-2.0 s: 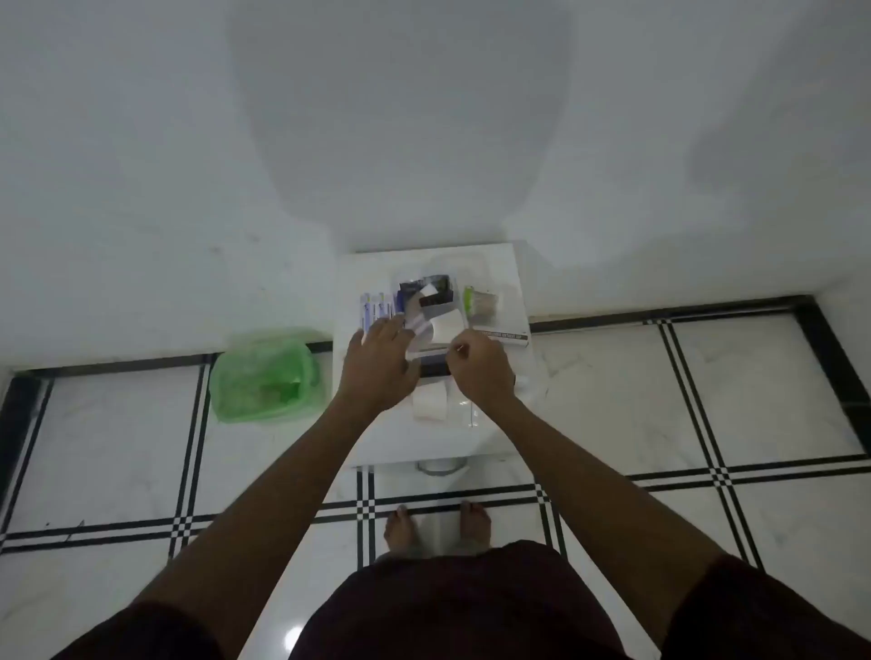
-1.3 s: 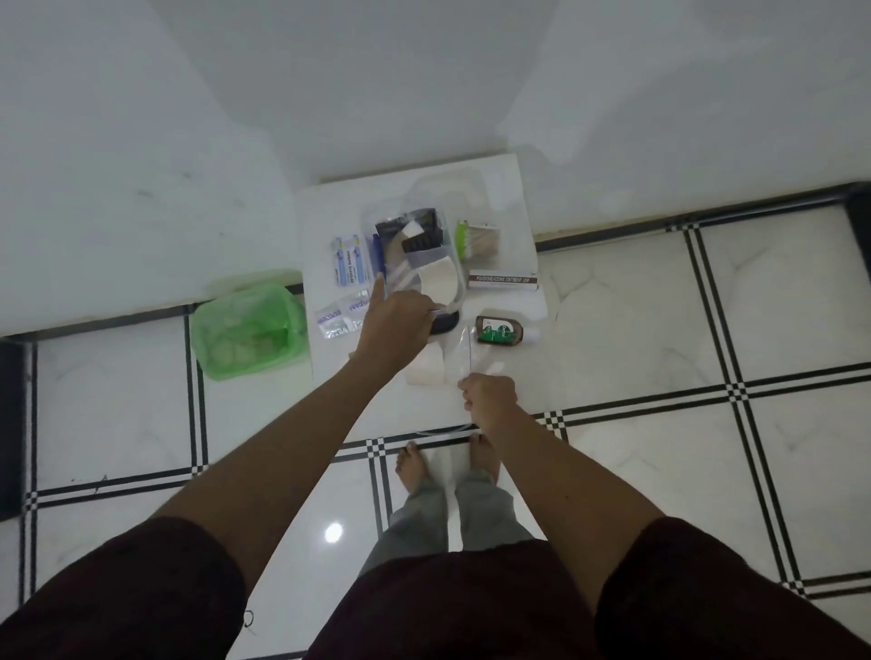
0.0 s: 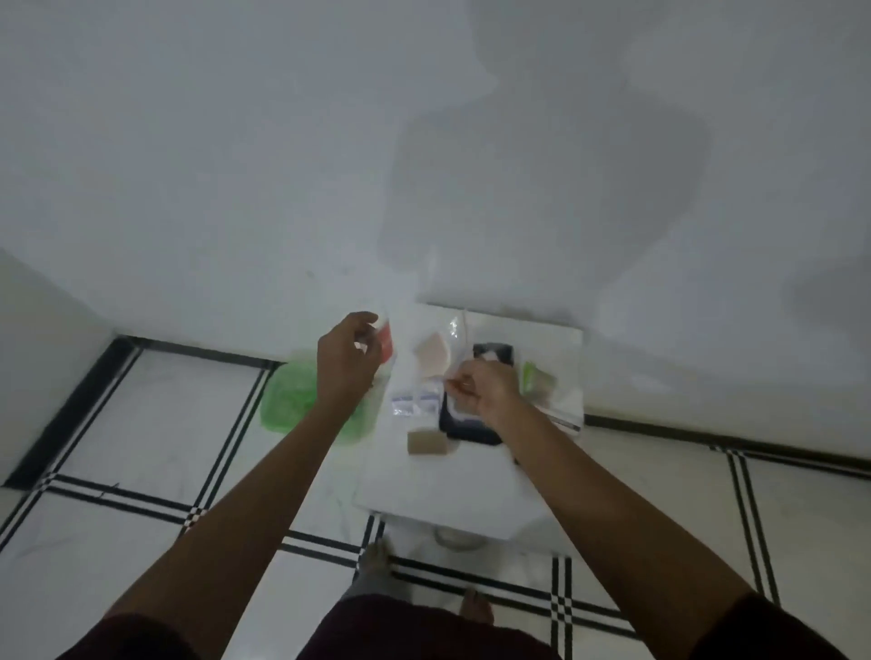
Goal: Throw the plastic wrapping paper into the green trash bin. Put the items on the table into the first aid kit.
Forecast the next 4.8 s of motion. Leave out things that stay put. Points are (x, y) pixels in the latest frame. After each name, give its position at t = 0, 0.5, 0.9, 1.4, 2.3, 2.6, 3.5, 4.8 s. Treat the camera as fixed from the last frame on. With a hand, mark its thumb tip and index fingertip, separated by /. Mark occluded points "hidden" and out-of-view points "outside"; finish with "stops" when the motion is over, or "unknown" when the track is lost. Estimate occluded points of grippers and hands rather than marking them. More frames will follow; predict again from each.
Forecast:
clear plastic wrapper with pale patch: (435, 352) (313, 382) (310, 405) stops
white and red wrapping paper: (382, 340) (270, 343) hidden hidden hidden hidden hidden hidden
blue and white medicine strip: (426, 356) (426, 356) (426, 356) (426, 356) (426, 356) (426, 356) (427, 352) (438, 309)
cotton swab jar with green lid: (538, 381) (538, 381) (538, 381) (538, 381) (538, 381) (538, 381) (526, 361) (480, 333)
left hand: (376, 338)/(375, 318) (257, 361)/(268, 355) (279, 401)/(286, 400) (284, 396)/(286, 390) (421, 433)/(425, 418) (423, 422)/(426, 409) (442, 369)/(410, 348) (424, 314)/(430, 311)
right hand: (453, 374)/(454, 370) (317, 365)/(316, 359) (316, 394)/(318, 400) (315, 378)/(319, 373) (497, 416)/(501, 397) (512, 418)/(520, 394) (529, 380)/(528, 354) (485, 361)/(483, 335)

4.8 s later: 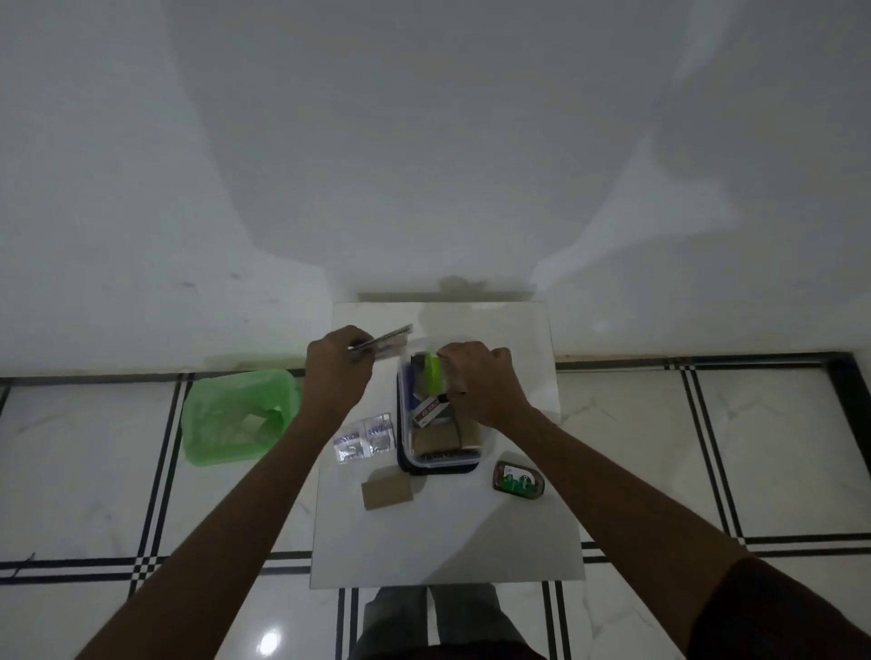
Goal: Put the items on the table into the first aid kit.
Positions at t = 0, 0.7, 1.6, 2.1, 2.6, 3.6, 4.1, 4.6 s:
blue and white medicine strip: (381, 339) (420, 374) (410, 390) stops
cotton swab jar with green lid: (442, 373) (452, 381) (459, 392) stops
tan bandage roll: (386, 490) (386, 490) (386, 490) (393, 487) (380, 478) (434, 446) stops
small brown bottle with green label: (519, 479) (519, 479) (519, 479) (512, 482) (520, 476) (447, 431) stops
left hand: (363, 352)/(370, 345) (426, 405)/(411, 376) (401, 439)/(386, 404) (388, 525)/(388, 482) (376, 502)/(371, 470) (410, 466)/(416, 455) (378, 456)/(384, 441) (362, 470)/(358, 431)
right hand: (452, 392)/(444, 357) (455, 389)/(460, 373) (485, 413)/(495, 380) (505, 498)/(509, 461) (513, 485)/(514, 448) (446, 426)/(439, 419) (475, 439)/(471, 419) (516, 398)/(507, 375)

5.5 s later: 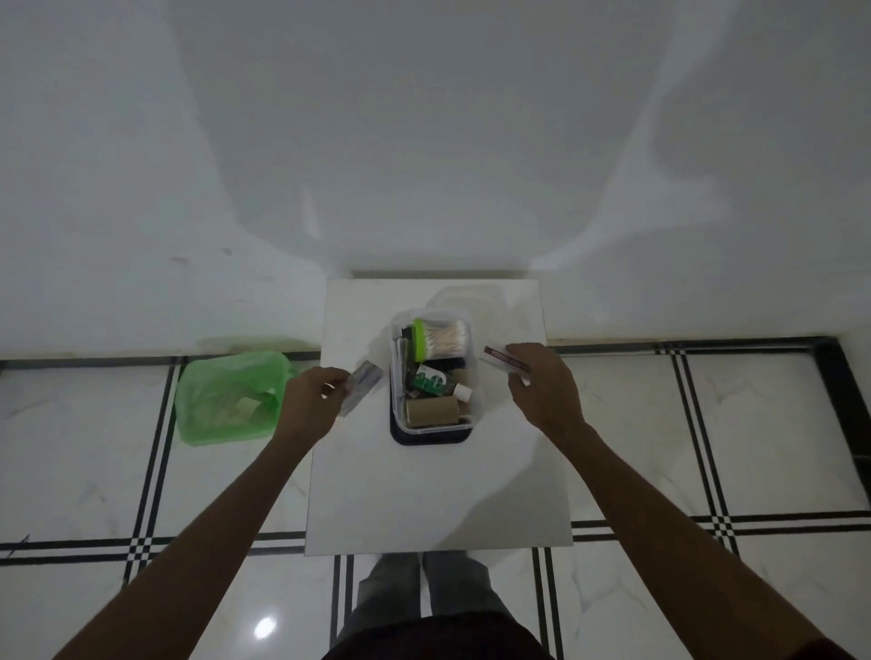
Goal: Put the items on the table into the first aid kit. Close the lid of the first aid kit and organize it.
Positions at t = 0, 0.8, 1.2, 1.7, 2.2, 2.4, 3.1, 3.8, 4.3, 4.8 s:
silver foil pill strip: (359, 386) (391, 367) (406, 358) (373, 351) (393, 360) (434, 376) (451, 393) (410, 390) (410, 390) hidden
long white ointment box: (506, 361) (508, 435) (507, 376) (418, 372) (425, 370) (450, 365) (405, 361) (405, 361) (405, 361) hidden
clear plastic first aid box: (431, 376) (431, 376) (431, 376) (431, 376) (431, 376) (431, 376) (431, 376) (390, 370) (409, 372) (423, 376)
black lid with first aid label: (431, 437) (431, 437) (431, 437) (431, 437) (431, 437) (431, 437) (431, 437) (445, 390) (476, 372) (428, 369)
left hand: (345, 386)/(348, 381) (373, 364)/(378, 363) (391, 352)/(394, 351) (357, 343)/(357, 339) (378, 353)/(378, 351) (407, 377)/(412, 370) (433, 397)/(433, 388) (351, 390)/(358, 365) (371, 388)/(380, 367) (378, 370)/(388, 390)
right hand: (515, 377)/(513, 349) (511, 448)/(507, 404) (506, 390)/(506, 375) (421, 371)/(416, 378) (432, 390)/(430, 378) (471, 362)/(465, 350) (464, 384)/(465, 372) (459, 408)/(473, 418) (485, 367)/(487, 369) (377, 392)/(384, 389)

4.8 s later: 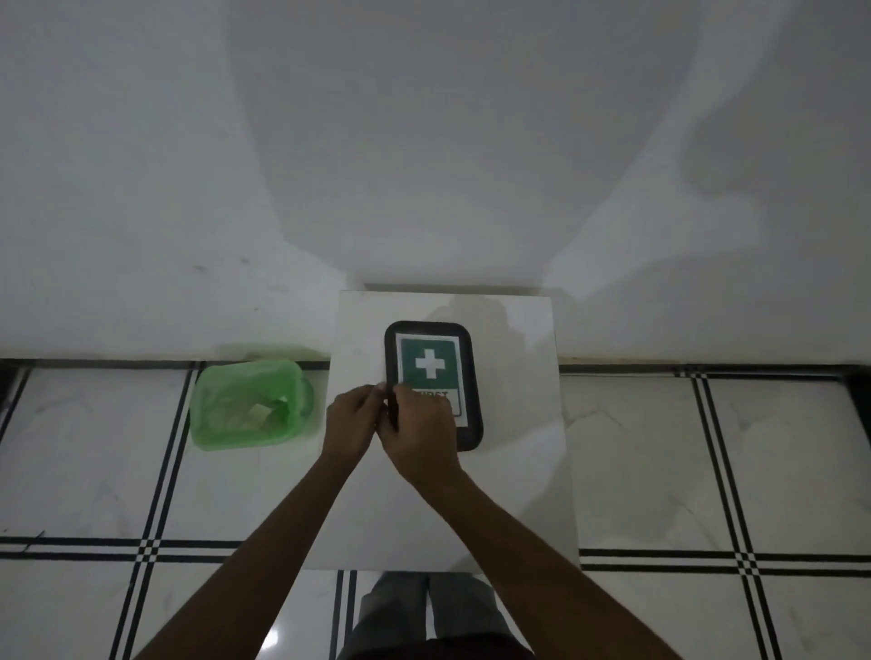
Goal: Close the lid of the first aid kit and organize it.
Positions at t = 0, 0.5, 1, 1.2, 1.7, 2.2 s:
black lid with first aid label: (433, 384) (425, 390) (422, 387) (422, 386) (419, 375) (419, 365)
left hand: (383, 383)/(392, 403) (385, 400)/(384, 402) (389, 416)/(384, 423) (387, 408)/(383, 411) (386, 350)/(376, 332) (409, 352)/(390, 322)
right hand: (381, 405)/(388, 402) (468, 414)/(479, 411) (462, 410)/(473, 416) (461, 413)/(474, 402) (454, 349)/(463, 346) (422, 366)/(450, 327)

